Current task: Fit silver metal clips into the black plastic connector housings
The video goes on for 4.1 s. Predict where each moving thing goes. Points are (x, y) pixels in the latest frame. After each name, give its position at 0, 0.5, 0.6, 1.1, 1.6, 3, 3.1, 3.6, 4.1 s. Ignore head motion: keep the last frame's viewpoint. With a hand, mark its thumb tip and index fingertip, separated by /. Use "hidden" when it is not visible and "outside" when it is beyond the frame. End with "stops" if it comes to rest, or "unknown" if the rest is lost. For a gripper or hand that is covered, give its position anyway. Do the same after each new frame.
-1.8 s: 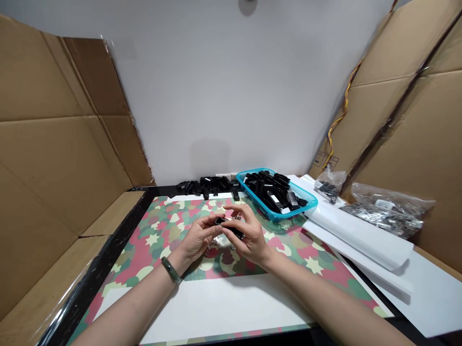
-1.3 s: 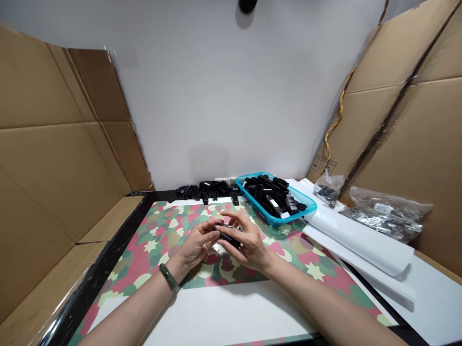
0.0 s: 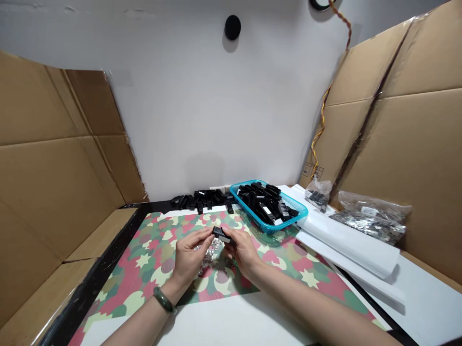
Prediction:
black plastic connector housing: (223, 236) (223, 239) (223, 240) (222, 240) (230, 214) hidden hidden hidden hidden
pile of black connector housings: (203, 200) (203, 200) (203, 200) (203, 200) (203, 200) (213, 197) (210, 200) (212, 209) (212, 211)
left hand: (215, 237)/(214, 230) (213, 234)/(212, 232) (213, 234)/(212, 232) (213, 233)/(210, 231) (211, 230)/(212, 227) (204, 201)/(203, 198) (206, 206)/(205, 203) (223, 199)/(224, 194) (226, 203)/(225, 200)
right hand: (224, 227)/(227, 240) (221, 228)/(222, 235) (220, 229)/(222, 236) (220, 227)/(220, 236) (233, 212)/(230, 208) (256, 212)/(253, 215) (254, 214)/(251, 217) (251, 217)/(248, 220) (248, 222)/(245, 224)

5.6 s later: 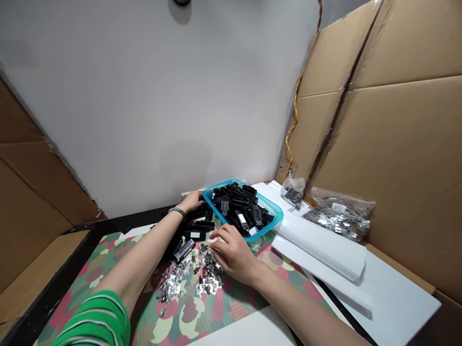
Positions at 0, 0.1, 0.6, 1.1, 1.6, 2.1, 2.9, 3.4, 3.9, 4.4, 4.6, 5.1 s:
black plastic connector housing: hidden hidden (179, 222) (178, 260) (183, 262) (182, 261) (170, 261) (171, 264) (187, 275) (179, 276) (182, 281) (191, 287)
pile of black connector housings: (189, 232) (177, 233) stops
left hand: (207, 203)/(208, 201) (206, 203)/(206, 202) (173, 226)/(177, 220) (172, 268)/(177, 251) (176, 272)/(180, 256) (176, 271)/(179, 251) (157, 265)/(168, 257) (157, 273)/(165, 269) (185, 285)/(181, 267) (178, 272)/(182, 252) (180, 278)/(184, 258) (188, 287)/(186, 267)
right hand: (213, 247)/(210, 252) (212, 248)/(210, 252) (208, 251)/(200, 242) (183, 263)/(182, 254) (187, 266)/(186, 249) (186, 267)/(189, 255) (201, 276)/(205, 284) (186, 267)/(189, 269) (187, 265)/(191, 264) (189, 257)/(194, 261) (188, 262)/(190, 266) (188, 266)/(188, 269)

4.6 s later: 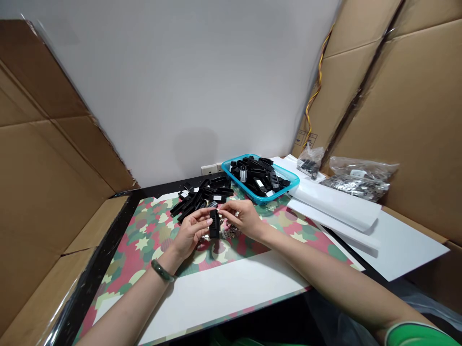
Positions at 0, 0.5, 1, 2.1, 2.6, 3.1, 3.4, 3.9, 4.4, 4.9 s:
black plastic connector housing: (214, 223) (222, 228) (225, 231) (222, 226) (220, 217) (218, 219) (219, 219) (220, 217) (219, 221) (219, 226)
left hand: (214, 219)/(214, 209) (220, 226)/(216, 216) (221, 231)/(214, 219) (214, 221)/(210, 214) (207, 216)/(207, 209) (206, 214)/(207, 209) (207, 213)/(208, 210) (209, 219)/(209, 208) (210, 220)/(211, 210) (212, 222)/(212, 213)
right hand: (219, 210)/(220, 214) (219, 213)/(218, 216) (217, 218)/(217, 219) (220, 222)/(210, 216) (217, 224)/(212, 210) (216, 225)/(211, 212) (216, 225)/(212, 212) (217, 224)/(212, 210) (215, 229)/(213, 216) (217, 229)/(209, 225)

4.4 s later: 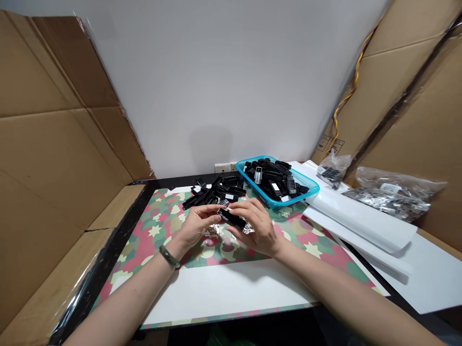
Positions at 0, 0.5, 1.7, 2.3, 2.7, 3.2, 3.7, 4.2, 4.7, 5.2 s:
left hand: (224, 218)/(224, 207) (225, 220)/(225, 210) (223, 216)/(223, 206) (225, 218)/(221, 209) (224, 221)/(221, 212) (224, 214)/(224, 204) (219, 210)/(222, 215) (217, 209)/(216, 218) (217, 206)/(218, 212) (219, 209)/(218, 211)
right hand: (228, 226)/(227, 213) (229, 227)/(223, 222) (229, 223)/(223, 214) (228, 224)/(220, 214) (227, 227)/(219, 217) (230, 212)/(225, 205) (228, 209)/(228, 223) (225, 212)/(222, 224) (226, 211)/(222, 219) (226, 212)/(225, 223)

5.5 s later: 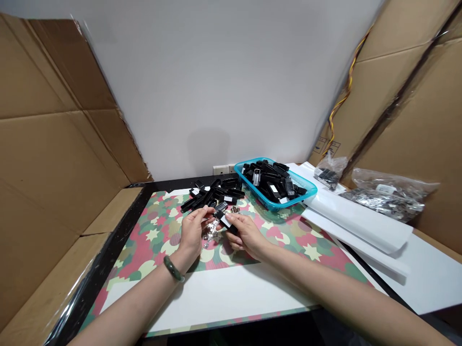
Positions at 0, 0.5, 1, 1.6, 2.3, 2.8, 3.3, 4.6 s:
black plastic connector housing: (227, 223) (225, 223) (222, 217) (202, 206) (204, 209) (220, 226) (222, 228) (225, 228)
small silver metal clip: hidden hidden hidden hidden (218, 234) (223, 210) (224, 211) hidden
left hand: (212, 206)/(212, 210) (217, 210)/(212, 214) (226, 219)/(224, 207) (210, 206)/(211, 196) (212, 210)/(212, 203) (222, 216)/(224, 214) (225, 219)/(225, 217) (222, 228)/(221, 219)
right hand: (225, 213)/(223, 222) (229, 209)/(225, 221) (228, 213)/(230, 219) (225, 220)/(226, 224) (219, 231)/(220, 232) (227, 211)/(225, 210) (229, 212)/(225, 211) (220, 244)/(214, 218)

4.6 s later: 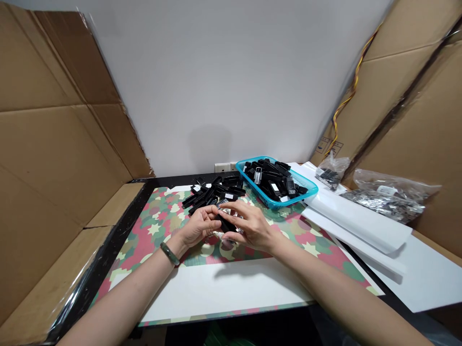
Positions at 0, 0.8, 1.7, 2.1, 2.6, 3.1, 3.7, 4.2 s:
black plastic connector housing: (227, 224) (229, 225) (230, 222) (232, 206) (230, 213) (229, 214) (230, 211) (226, 208)
left hand: (224, 224)/(222, 216) (222, 223)/(219, 213) (224, 221)/(216, 214) (222, 211)/(220, 203) (218, 210)/(220, 207) (218, 208)/(218, 213) (217, 204)/(218, 207) (218, 205)/(214, 201)
right hand: (221, 239)/(216, 214) (224, 227)/(215, 217) (225, 224)/(216, 215) (228, 207)/(234, 217) (229, 206)/(235, 216) (230, 200)/(234, 219) (238, 196)/(235, 222) (231, 201)/(226, 208)

